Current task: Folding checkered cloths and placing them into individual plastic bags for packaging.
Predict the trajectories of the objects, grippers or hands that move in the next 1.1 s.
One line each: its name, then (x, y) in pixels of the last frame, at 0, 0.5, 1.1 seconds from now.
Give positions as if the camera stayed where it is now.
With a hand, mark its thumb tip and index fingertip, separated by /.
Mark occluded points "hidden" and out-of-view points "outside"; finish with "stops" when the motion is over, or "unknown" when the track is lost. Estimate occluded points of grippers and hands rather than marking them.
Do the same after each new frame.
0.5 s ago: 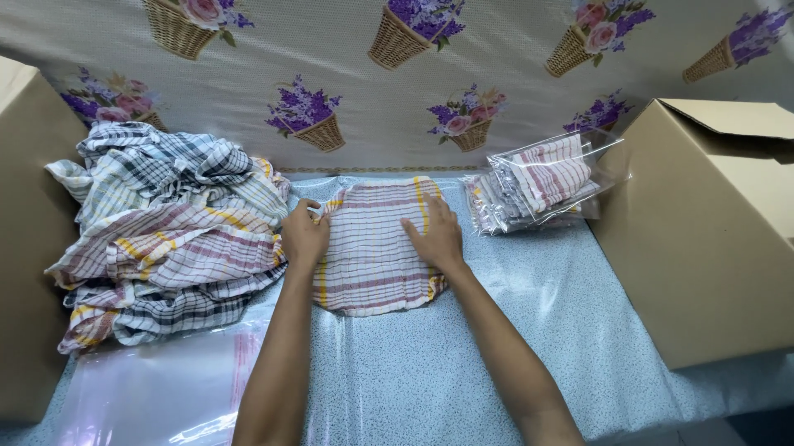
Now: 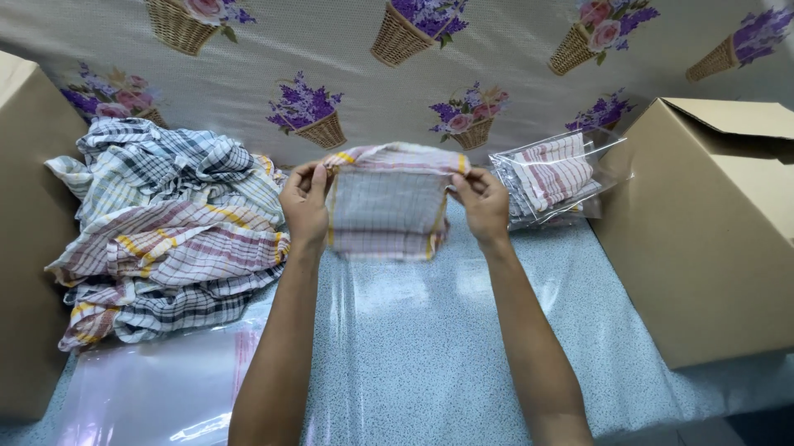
white checkered cloth with maroon and yellow stripes: (387, 204) (382, 235) (378, 243)
left hand: (322, 171)/(324, 167) (328, 227)/(329, 218) (302, 258)/(311, 236)
right hand: (453, 181)/(456, 176) (447, 258)/(444, 254) (429, 261)/(441, 235)

